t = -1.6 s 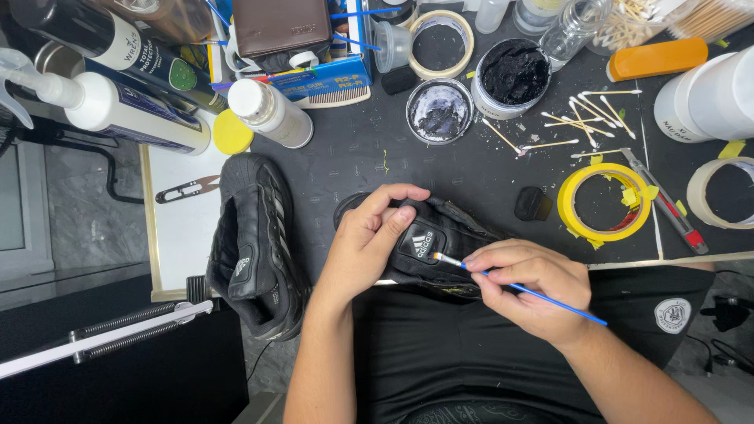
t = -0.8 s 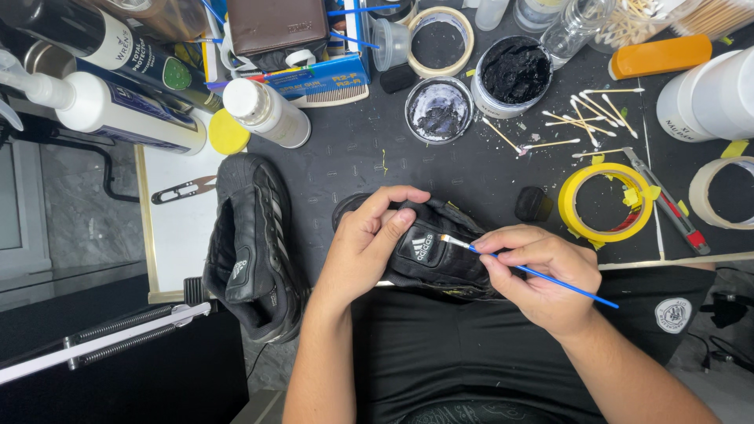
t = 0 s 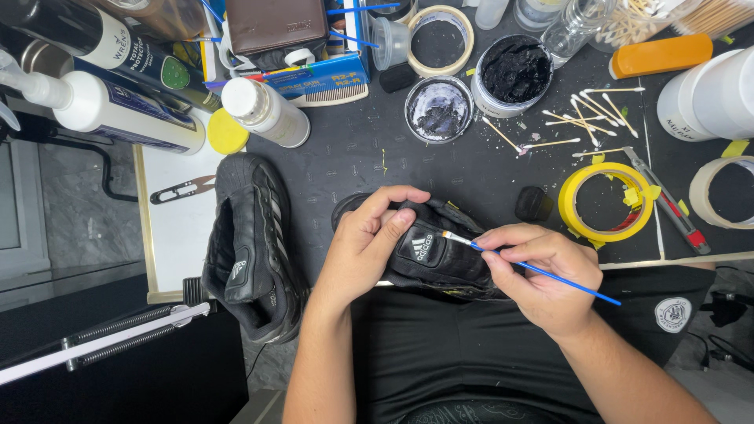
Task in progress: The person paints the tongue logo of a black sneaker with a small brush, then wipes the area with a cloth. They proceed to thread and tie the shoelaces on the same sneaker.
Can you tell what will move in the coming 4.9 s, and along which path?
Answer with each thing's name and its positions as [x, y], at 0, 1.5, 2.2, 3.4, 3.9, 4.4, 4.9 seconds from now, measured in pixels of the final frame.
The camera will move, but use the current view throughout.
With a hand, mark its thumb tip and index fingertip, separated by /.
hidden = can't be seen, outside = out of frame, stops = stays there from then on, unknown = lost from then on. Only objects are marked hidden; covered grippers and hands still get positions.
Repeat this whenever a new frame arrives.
small blue paintbrush: [531, 269] [529, 275] [528, 271] [515, 295] [515, 298] [533, 284] [524, 248]
right hand: [488, 253]/[510, 251] [486, 264]/[508, 262] [486, 262]/[507, 259] [470, 278]/[493, 279] [467, 283]/[494, 283] [487, 268]/[510, 268] [488, 264]/[522, 234]

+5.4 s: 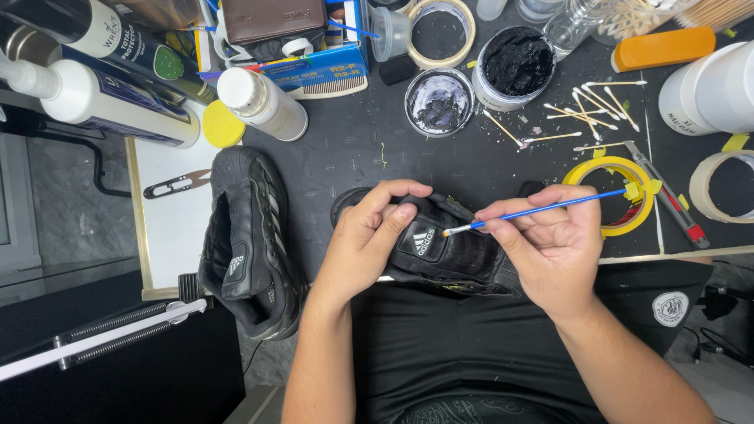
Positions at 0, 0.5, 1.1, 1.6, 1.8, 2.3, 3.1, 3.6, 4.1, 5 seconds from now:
small blue paintbrush: [535, 211] [535, 215] [534, 220] [538, 216] [526, 233] [535, 221] [527, 201] [531, 226] [544, 238] [529, 238]
right hand: [501, 222]/[537, 199] [498, 227]/[538, 202] [494, 229]/[537, 208] [501, 229]/[543, 201] [490, 250]/[524, 222] [499, 239]/[525, 214] [496, 211]/[524, 191] [495, 232]/[526, 215] [500, 235]/[538, 223] [487, 241]/[523, 226]

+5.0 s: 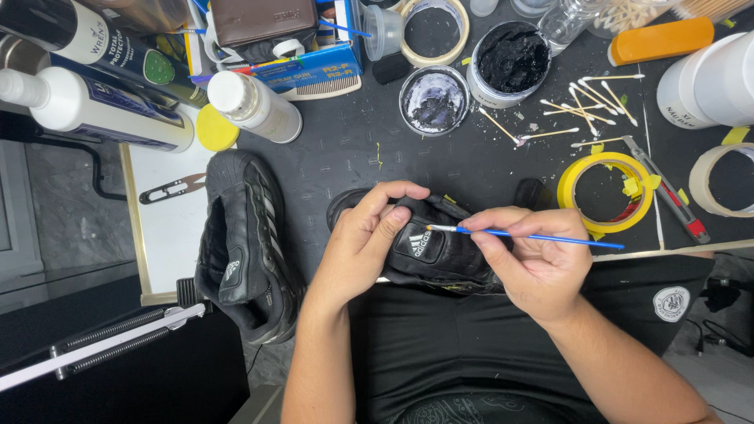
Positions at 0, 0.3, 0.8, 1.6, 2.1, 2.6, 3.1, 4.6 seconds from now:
small blue paintbrush: [525, 236] [523, 233] [536, 225] [541, 232] [539, 231] [531, 247] [520, 211] [544, 234]
right hand: [483, 239]/[518, 223] [485, 238]/[520, 222] [499, 224]/[532, 212] [501, 229]/[535, 217] [500, 231]/[536, 218] [488, 243]/[523, 231] [493, 212]/[517, 199] [509, 228]/[540, 217]

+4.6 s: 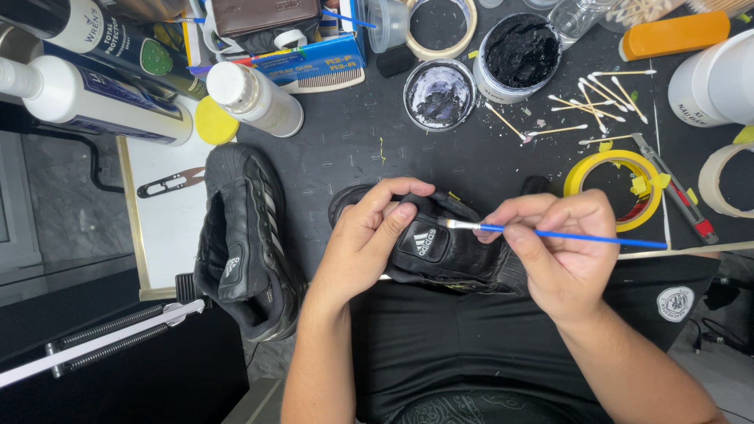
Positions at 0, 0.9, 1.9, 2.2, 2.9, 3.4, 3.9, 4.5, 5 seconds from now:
black Adidas sneaker: [438, 240] [437, 236] [439, 231] [444, 224] [438, 227] stops
small blue paintbrush: [551, 234] [508, 303] [561, 277] [603, 102] [615, 103] [525, 303] [504, 299] [505, 290] [503, 293]
left hand: [411, 207]/[425, 190] [415, 200]/[431, 189] [408, 193]/[421, 181] [395, 206]/[406, 190] [388, 227]/[398, 195] stops
right hand: [516, 228]/[548, 218] [456, 287]/[482, 275] [521, 260]/[544, 245] [567, 91]/[577, 83] [578, 88]/[587, 84] [479, 286]/[499, 280] [462, 276]/[477, 274] stops

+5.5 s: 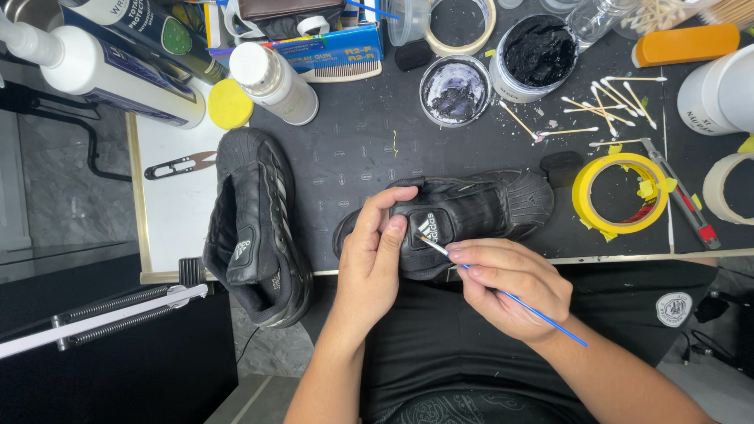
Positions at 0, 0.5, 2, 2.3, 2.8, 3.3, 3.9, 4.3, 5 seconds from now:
small blue paintbrush: [503, 291] [511, 297] [510, 297] [514, 296] [515, 299] [506, 296] [503, 296] [545, 267] [531, 239]
right hand: [460, 265]/[477, 266] [466, 270]/[481, 269] [466, 265]/[481, 270] [470, 265]/[487, 270] [472, 269]/[489, 270] [466, 265]/[485, 269] [463, 271]/[482, 268] [495, 254]/[525, 243] [480, 236]/[500, 224]

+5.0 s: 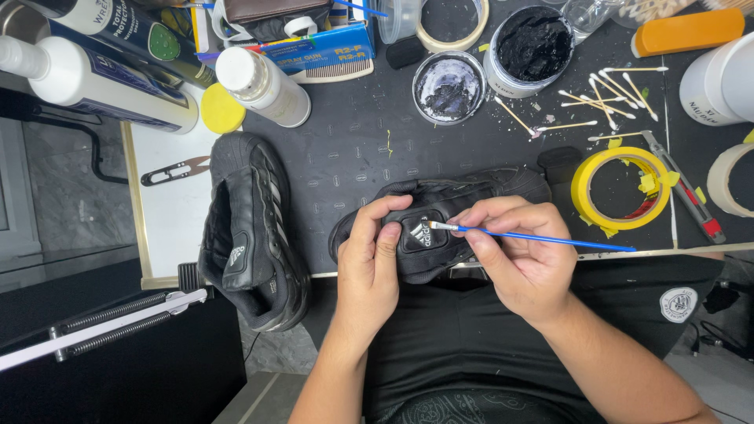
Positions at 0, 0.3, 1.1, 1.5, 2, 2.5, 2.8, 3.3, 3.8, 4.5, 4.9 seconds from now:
black Adidas sneaker: [441, 224] [442, 224] [440, 223] [440, 222] [437, 220] [432, 215] stops
small blue paintbrush: [530, 237] [530, 270] [506, 244] [538, 242] [658, 134] [639, 124] [616, 124] stops
black sponge applicator: [560, 163] [560, 163] [560, 163] [560, 163] [560, 163] [560, 163] [560, 163] [555, 149] [573, 129] [527, 39] [471, 143]
left hand: [395, 221]/[405, 199] [395, 221]/[406, 199] [380, 219]/[367, 176] [380, 226]/[386, 188] [397, 256]/[380, 205] [376, 210]/[387, 152] [360, 191]/[372, 155] [363, 205]/[382, 169] [373, 211]/[380, 164] [387, 228]/[384, 164] [389, 225]/[385, 170]
right hand: [477, 236]/[497, 223] [469, 261]/[492, 253] [451, 234]/[471, 231] [481, 239]/[506, 228] [615, 144]/[657, 119] [676, 144]/[752, 93] [592, 174]/[605, 172] [542, 171]/[561, 162] [582, 142]/[590, 134] [532, 51]/[538, 33] [475, 154]/[477, 128]

